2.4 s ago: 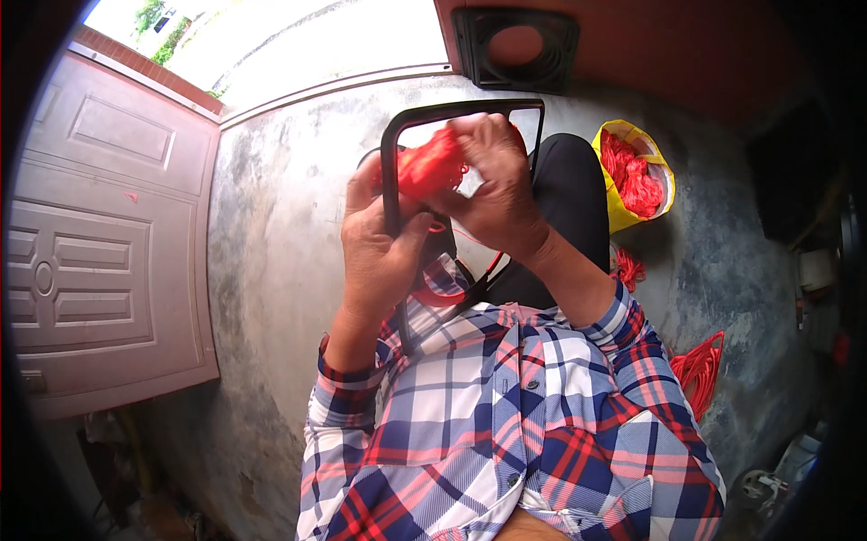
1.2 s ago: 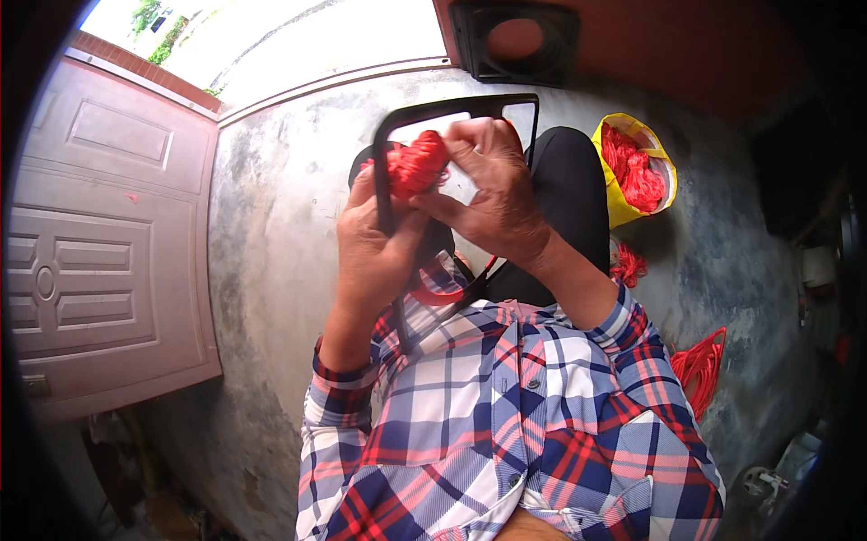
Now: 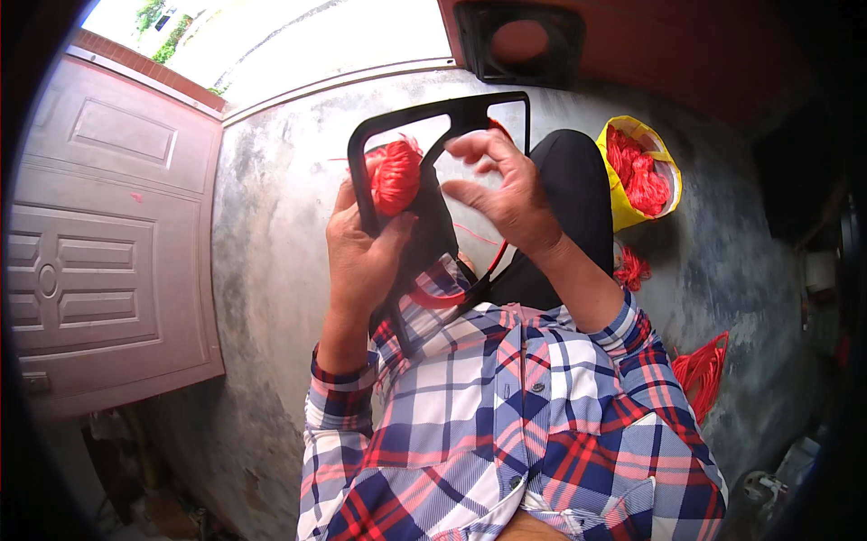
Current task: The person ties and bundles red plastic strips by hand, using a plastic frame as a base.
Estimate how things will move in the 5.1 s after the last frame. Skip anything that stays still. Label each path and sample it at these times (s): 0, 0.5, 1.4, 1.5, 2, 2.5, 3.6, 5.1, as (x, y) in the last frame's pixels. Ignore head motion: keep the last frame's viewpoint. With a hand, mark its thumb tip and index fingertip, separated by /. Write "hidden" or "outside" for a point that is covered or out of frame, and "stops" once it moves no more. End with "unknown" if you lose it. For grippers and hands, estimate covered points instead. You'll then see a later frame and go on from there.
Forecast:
black plastic frame with red-wrapped ring: (442, 210) (433, 213) (434, 210) (443, 211) (408, 218) (420, 215) (404, 215) (419, 215)
bundle of red plastic strips: (394, 177) (505, 180) (386, 177) (406, 172) (604, 229) (505, 187) (557, 274) (504, 232)
left hand: (412, 220)/(416, 190) (394, 215)/(393, 213) (400, 221)/(408, 202) (410, 213)/(418, 187) (354, 210)/(357, 217) (372, 214)/(382, 215) (347, 213)/(356, 216) (371, 201)/(381, 208)
right hand: (444, 188)/(452, 152) (555, 188)/(535, 127) (446, 179)/(443, 154) (422, 198)/(433, 135) (661, 208)/(590, 194) (497, 182)/(497, 163) (592, 258)/(545, 255) (498, 215)/(493, 210)

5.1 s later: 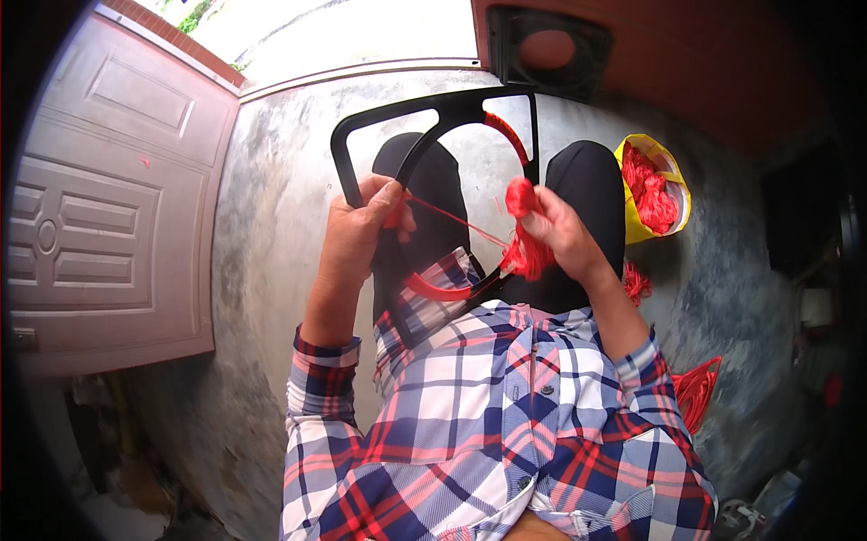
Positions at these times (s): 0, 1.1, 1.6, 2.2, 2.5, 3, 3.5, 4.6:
black plastic frame with red-wrapped ring: (444, 206) (441, 209) (465, 202) (443, 203) (441, 203) (465, 199) (459, 202) (484, 202)
bundle of red plastic strips: (526, 233) (524, 270) (425, 160) (567, 166) (515, 243) (453, 170) (406, 181) (428, 167)
left hand: (398, 185)/(406, 194) (393, 183)/(402, 191) (426, 201)/(434, 192) (398, 194)/(401, 197) (380, 185)/(400, 191) (420, 209)/(441, 200) (406, 197)/(435, 194) (385, 188)/(462, 197)
right hand: (522, 215)/(516, 210) (560, 248)/(532, 210) (466, 164)/(446, 151) (634, 151)/(566, 102) (526, 232)/(517, 208) (444, 188)/(458, 159) (481, 208)/(480, 159) (468, 192)/(449, 151)

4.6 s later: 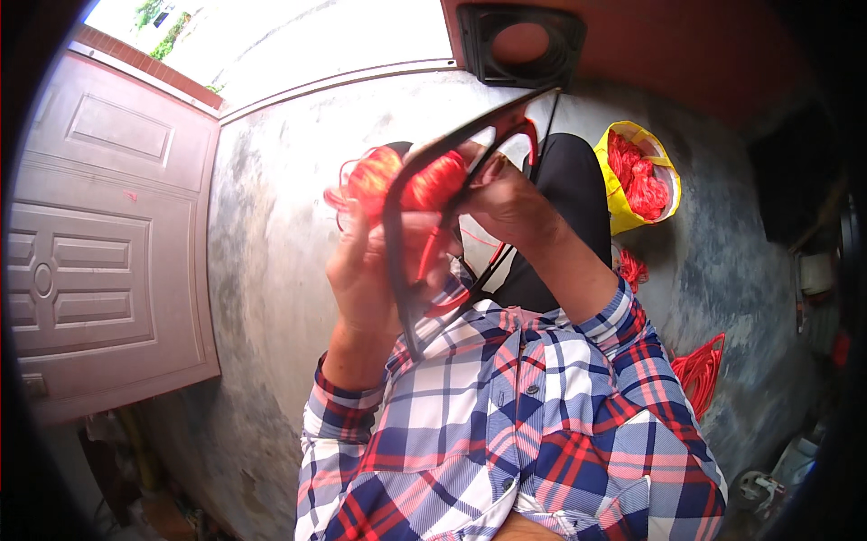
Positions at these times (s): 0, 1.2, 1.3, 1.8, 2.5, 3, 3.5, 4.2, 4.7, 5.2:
black plastic frame with red-wrapped ring: (458, 212) (430, 210) (443, 204) (445, 214) (395, 202) (447, 199) (445, 203) (394, 201) (394, 196) (445, 220)
bundle of red plastic strips: (400, 183) (487, 210) (463, 192) (402, 200) (624, 196) (427, 176) (392, 202) (588, 199) (490, 218) (406, 222)
left hand: (358, 209)/(435, 210) (372, 212)/(411, 223) (393, 204)/(434, 205) (391, 211)/(426, 192) (317, 218)/(348, 207) (381, 224)/(428, 204) (386, 215)/(413, 187) (310, 217)/(344, 199) (357, 221)/(379, 192) (382, 227)/(420, 194)
right hand: (442, 202)/(420, 162) (474, 195)/(472, 180) (446, 188)/(456, 170) (478, 204)/(465, 168) (646, 160)/(614, 162) (435, 190)/(428, 165) (452, 242)/(441, 165) (613, 154)/(585, 151) (463, 217)/(483, 198) (492, 199)/(460, 148)

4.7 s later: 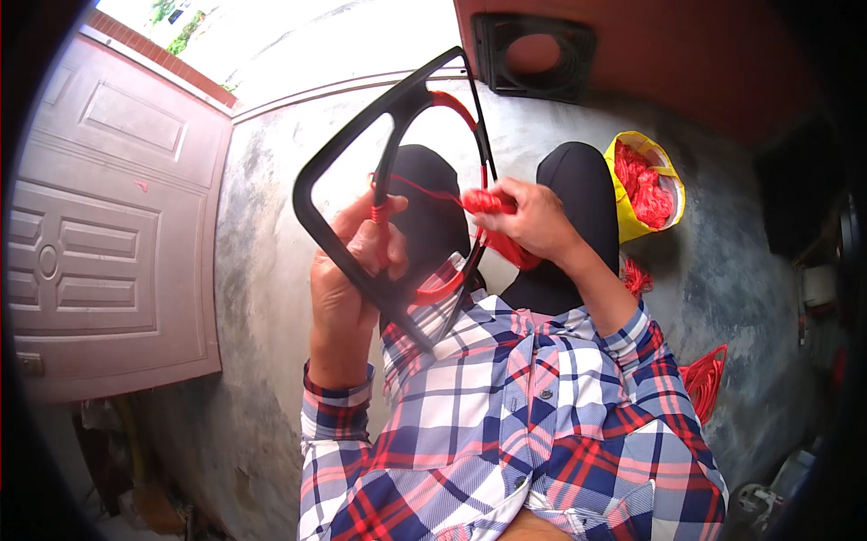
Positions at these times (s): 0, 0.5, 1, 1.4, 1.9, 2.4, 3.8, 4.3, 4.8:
black plastic frame with red-wrapped ring: (409, 196) (460, 220) (418, 205) (406, 208) (444, 196) (443, 208) (488, 213) (471, 199) (422, 197)
bundle of red plastic strips: (501, 223) (421, 221) (574, 138) (573, 190) (448, 192) (391, 199) (441, 225) (427, 190) (556, 219)
left hand: (372, 219)/(394, 192) (399, 225)/(436, 195) (339, 220)/(385, 189) (341, 208)/(378, 210) (403, 222)/(427, 201) (397, 221)/(423, 194) (378, 195)/(436, 191) (430, 219)/(445, 194) (348, 210)/(396, 195)
right hand: (474, 221)/(494, 204) (506, 201)/(476, 150) (626, 143)/(599, 109) (607, 148)/(575, 141) (429, 184)/(435, 169) (485, 213)/(473, 167) (493, 204)/(460, 170) (476, 231)/(470, 165) (594, 185)/(579, 151)

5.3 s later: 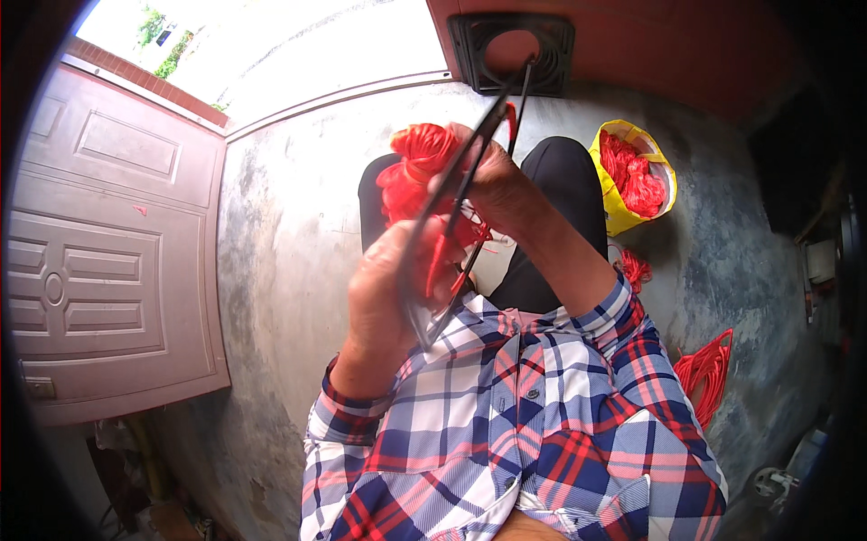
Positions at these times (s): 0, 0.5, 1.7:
black plastic frame with red-wrapped ring: (461, 203) (425, 203) (467, 213)
bundle of red plastic strips: (425, 183) (380, 204) (399, 230)
left hand: (380, 227)/(440, 221) (395, 230)/(406, 195) (357, 218)/(436, 201)
right hand: (427, 178)/(407, 145) (464, 205)/(443, 165) (452, 209)/(416, 179)

